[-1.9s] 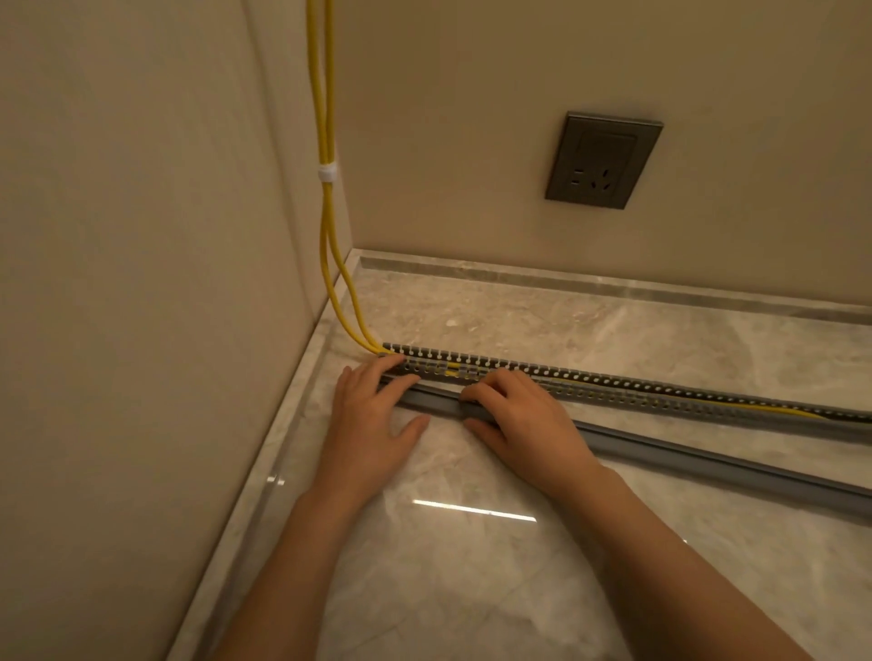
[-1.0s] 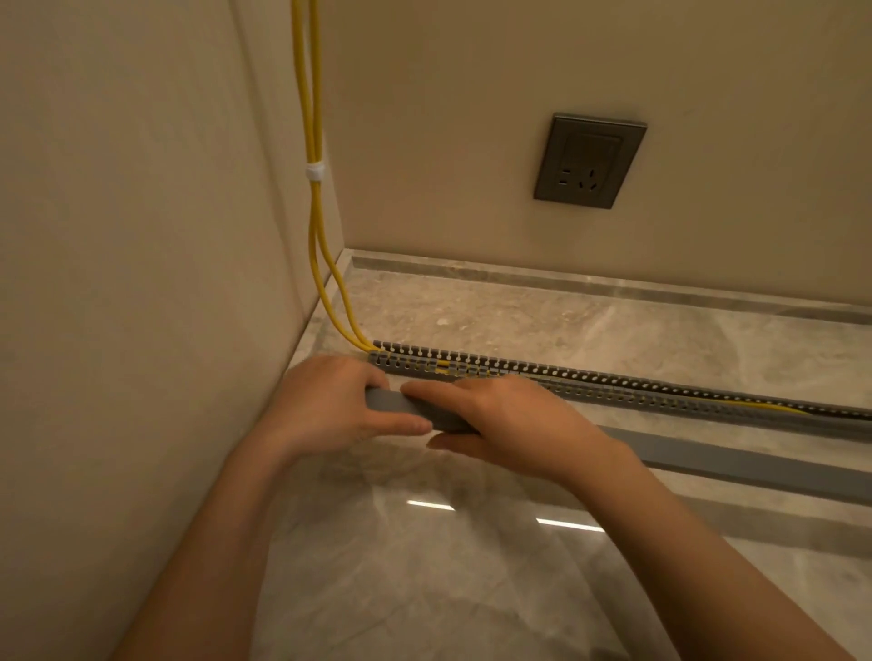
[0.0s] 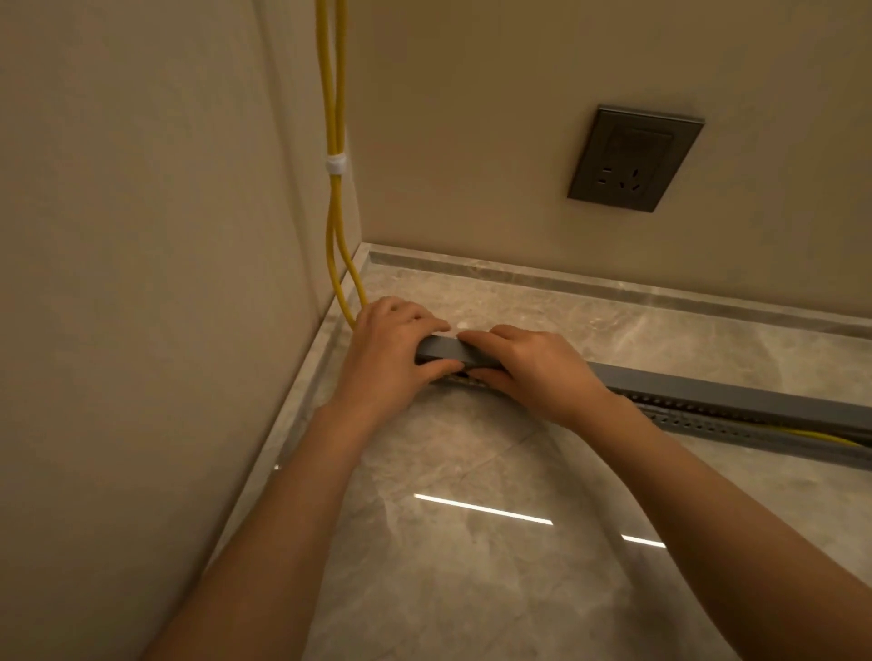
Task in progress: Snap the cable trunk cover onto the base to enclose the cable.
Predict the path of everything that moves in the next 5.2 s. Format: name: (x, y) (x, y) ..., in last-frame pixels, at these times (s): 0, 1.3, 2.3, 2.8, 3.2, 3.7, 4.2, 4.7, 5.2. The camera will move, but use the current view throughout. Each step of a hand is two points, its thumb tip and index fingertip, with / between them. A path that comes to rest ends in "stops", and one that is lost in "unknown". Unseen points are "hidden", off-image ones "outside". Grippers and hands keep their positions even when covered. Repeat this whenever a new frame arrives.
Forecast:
long gray trunk cover: (654, 384) (662, 352) (663, 379) (682, 400) (686, 410) (703, 407) (715, 414) (676, 413) (701, 431)
gray slotted trunk base: (657, 416) (579, 426) (564, 426) (533, 416) (505, 418) (544, 435) (550, 449) (680, 475) (693, 486)
left hand: (462, 355)/(450, 321) (366, 322)/(396, 315) (370, 327)/(405, 316) (384, 326)/(407, 313) (385, 322)/(403, 309) (372, 322)/(404, 309) (371, 324)/(400, 312) (363, 319)/(397, 310) (395, 330)/(411, 319)
right hand: (468, 367)/(457, 327) (480, 327)/(460, 274) (459, 358)/(433, 302) (479, 359)/(458, 303) (470, 356)/(455, 323) (468, 344)/(448, 317) (470, 351)/(444, 322) (456, 370)/(434, 324) (493, 378)/(552, 381)

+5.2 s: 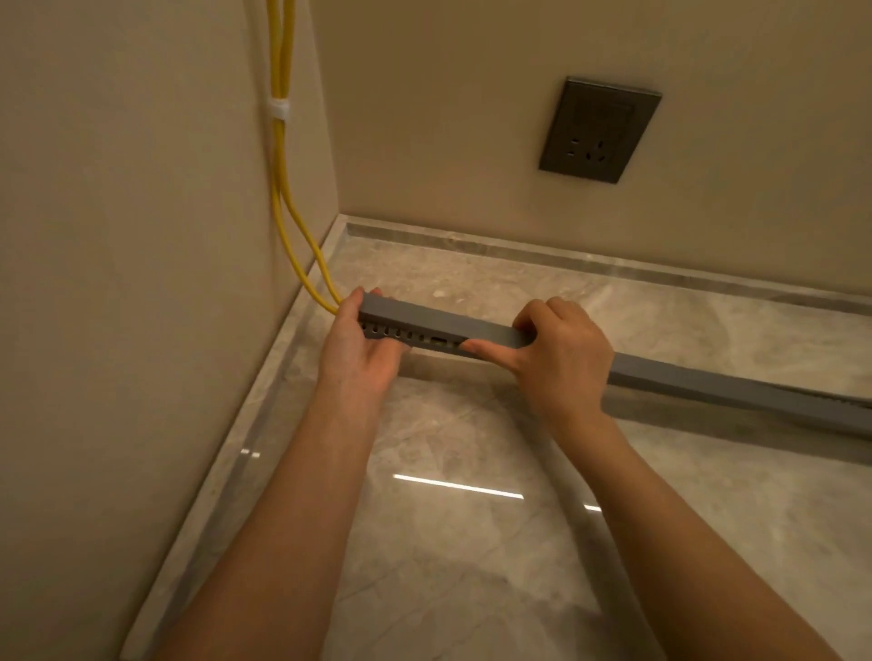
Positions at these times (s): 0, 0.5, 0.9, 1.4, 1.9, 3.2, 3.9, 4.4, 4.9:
long gray trunk cover: (654, 373) (659, 351) (659, 352) (648, 359) (606, 347) (584, 343) (591, 337) (606, 342) (606, 340)
gray slotted trunk base: (634, 382) (649, 377) (649, 378) (640, 381) (611, 369) (582, 363) (599, 357) (606, 362) (606, 359)
left hand: (373, 292)/(388, 283) (363, 284)/(373, 284) (363, 293)/(377, 292) (365, 292)/(375, 294) (347, 288)/(368, 291) (343, 284)/(364, 284) (367, 311)/(386, 278) (376, 304)/(380, 291) (381, 302)/(384, 294)
right hand: (466, 332)/(522, 338) (468, 329)/(534, 328) (469, 331)/(528, 331) (457, 336)/(486, 322) (406, 316)/(401, 299) (427, 333)/(419, 310) (430, 304)/(420, 289) (439, 304)/(437, 297) (444, 306)/(439, 301)

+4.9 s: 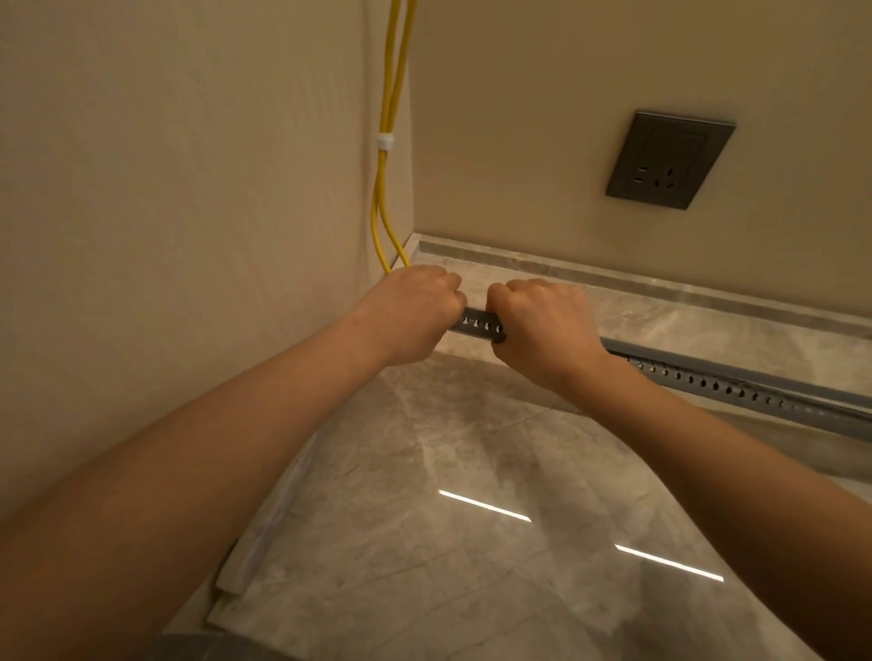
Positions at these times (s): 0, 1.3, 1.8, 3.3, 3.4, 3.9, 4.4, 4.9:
long gray trunk cover: (668, 358) (692, 347) (675, 343) (684, 343) (683, 343) (671, 344) (658, 341) (665, 346)
gray slotted trunk base: (668, 377) (610, 366) (597, 364) (597, 356) (597, 355) (697, 373) (656, 361) (665, 366)
left hand: (449, 310)/(452, 302) (445, 317)/(458, 309) (445, 313)/(457, 299) (449, 303)/(459, 290) (449, 301)/(462, 288) (448, 302)/(458, 289) (445, 299)/(455, 292) (460, 310)/(469, 288)
right hand: (507, 316)/(502, 312) (471, 304)/(487, 294) (473, 295)/(477, 308) (479, 297)/(480, 295) (479, 300)/(481, 294) (482, 303)/(483, 290) (505, 308)/(496, 290) (506, 310)/(500, 299)

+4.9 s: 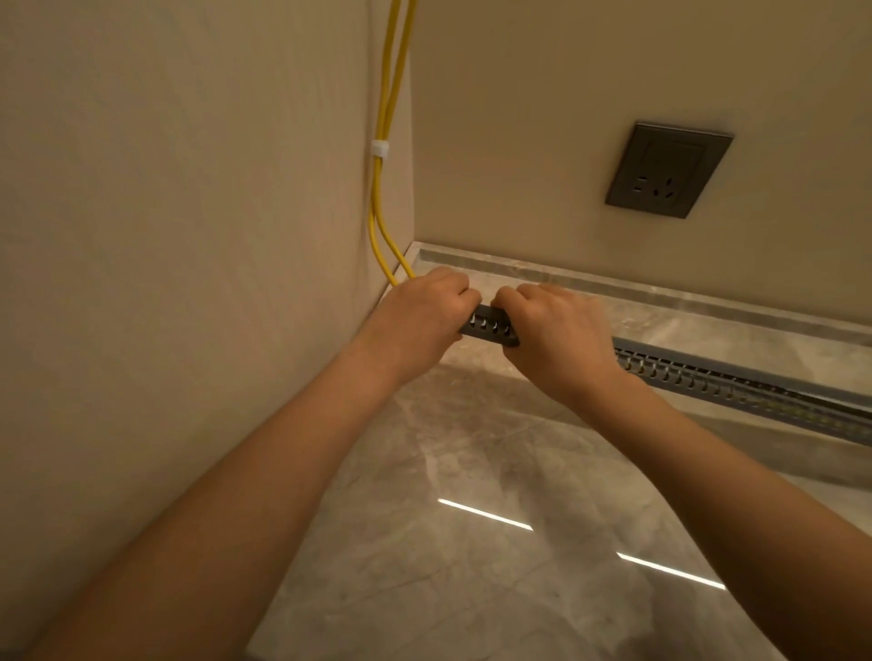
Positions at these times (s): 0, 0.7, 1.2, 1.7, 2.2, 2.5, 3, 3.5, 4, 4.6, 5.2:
long gray trunk cover: (668, 354) (674, 361) (669, 365) (671, 362) (668, 359) (695, 363) (711, 347) (680, 351) (694, 358) (660, 351) (665, 356)
gray slotted trunk base: (668, 375) (671, 381) (672, 385) (671, 383) (689, 388) (615, 376) (623, 375) (700, 379) (595, 361) (660, 372) (662, 376)
left hand: (462, 319)/(471, 297) (453, 313)/(460, 307) (456, 325)/(459, 318) (461, 315)/(461, 310) (459, 323)/(466, 318) (459, 321)/(469, 314) (455, 332)/(462, 321) (456, 319)/(459, 299) (459, 313)/(459, 297) (459, 311)/(459, 303) (454, 317)/(456, 308)
right hand: (508, 318)/(502, 308) (516, 323)/(510, 313) (514, 325)/(515, 320) (507, 329)/(510, 319) (488, 344)/(499, 308) (471, 331)/(489, 316) (473, 298)/(488, 289) (473, 302)/(477, 309) (481, 304)/(480, 305) (502, 317)/(498, 308) (501, 317)/(494, 309)

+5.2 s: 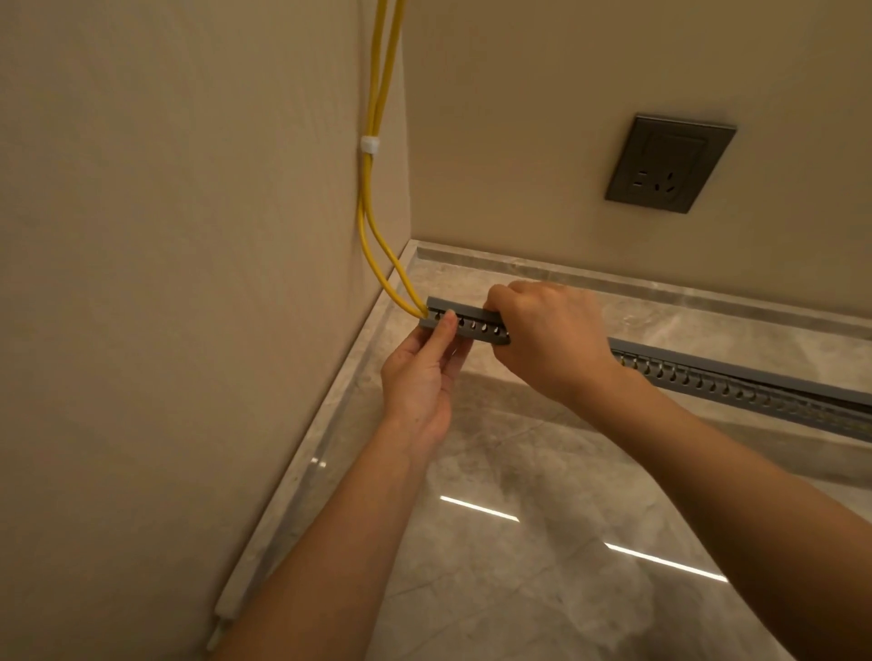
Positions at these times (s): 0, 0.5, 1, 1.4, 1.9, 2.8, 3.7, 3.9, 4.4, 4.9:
long gray trunk cover: (668, 356) (663, 356) (670, 364) (668, 371) (702, 381) (724, 378) (732, 384) (739, 391) stops
gray slotted trunk base: (665, 376) (666, 377) (673, 384) (671, 391) (709, 402) (722, 399) (731, 404) (739, 410) (734, 417) (734, 416)
left hand: (452, 318)/(454, 308) (456, 316)/(467, 303) (459, 327)/(461, 323) (456, 330)/(460, 324) (459, 330)/(456, 323) (519, 347)/(518, 328) (531, 351)/(541, 340) (540, 355)/(542, 344) (529, 361)/(531, 358) (526, 370)/(526, 359)
right hand: (500, 318)/(493, 309) (507, 318)/(499, 313) (505, 330)/(492, 324) (502, 334)/(489, 328) (550, 362)/(548, 342) (568, 366)/(568, 336) (578, 368)/(584, 353) (583, 379)/(583, 360) (600, 381)/(593, 363) (599, 381)/(593, 362)

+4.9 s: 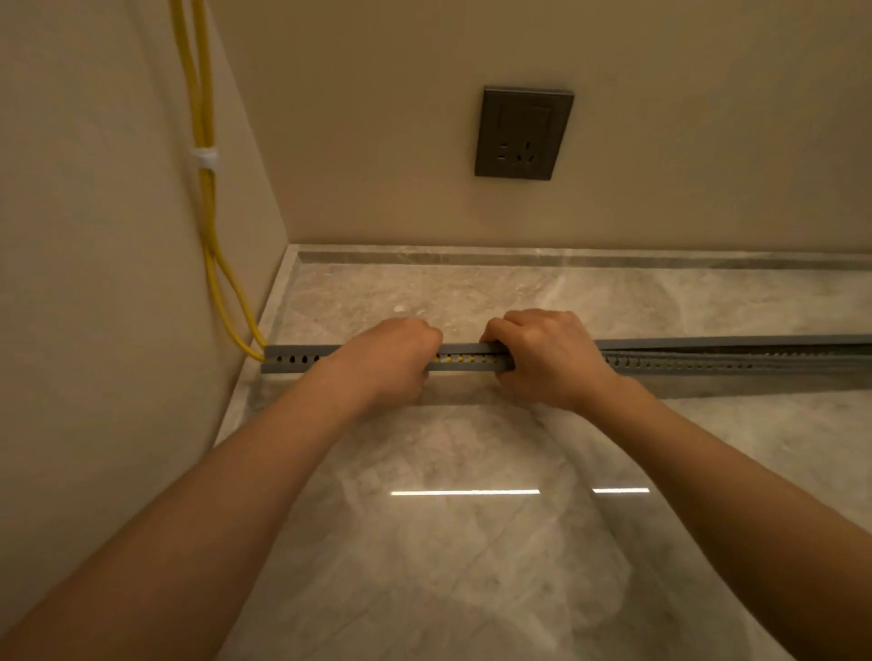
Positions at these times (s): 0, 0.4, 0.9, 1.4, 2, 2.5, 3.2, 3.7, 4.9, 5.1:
gray slotted trunk base: (616, 364) (592, 359) (624, 362) (626, 365) (622, 347) (613, 348) (607, 356) (620, 361) (610, 362) (622, 362)
left hand: (430, 361)/(429, 350) (431, 362)/(426, 356) (522, 358)/(527, 331) (530, 357)/(527, 339) (516, 338)/(515, 323) (557, 349)/(560, 341) (554, 346)/(547, 338) (551, 352)/(543, 344) (613, 386)/(608, 358) (625, 362)/(617, 333)
right hand: (500, 356)/(491, 339) (538, 370)/(536, 338) (551, 372)/(553, 345) (586, 370)/(570, 338) (600, 343)/(585, 318) (592, 351)/(586, 335) (622, 347)/(603, 329) (660, 347)/(637, 338) (662, 369)/(653, 340) (688, 371)/(680, 340)

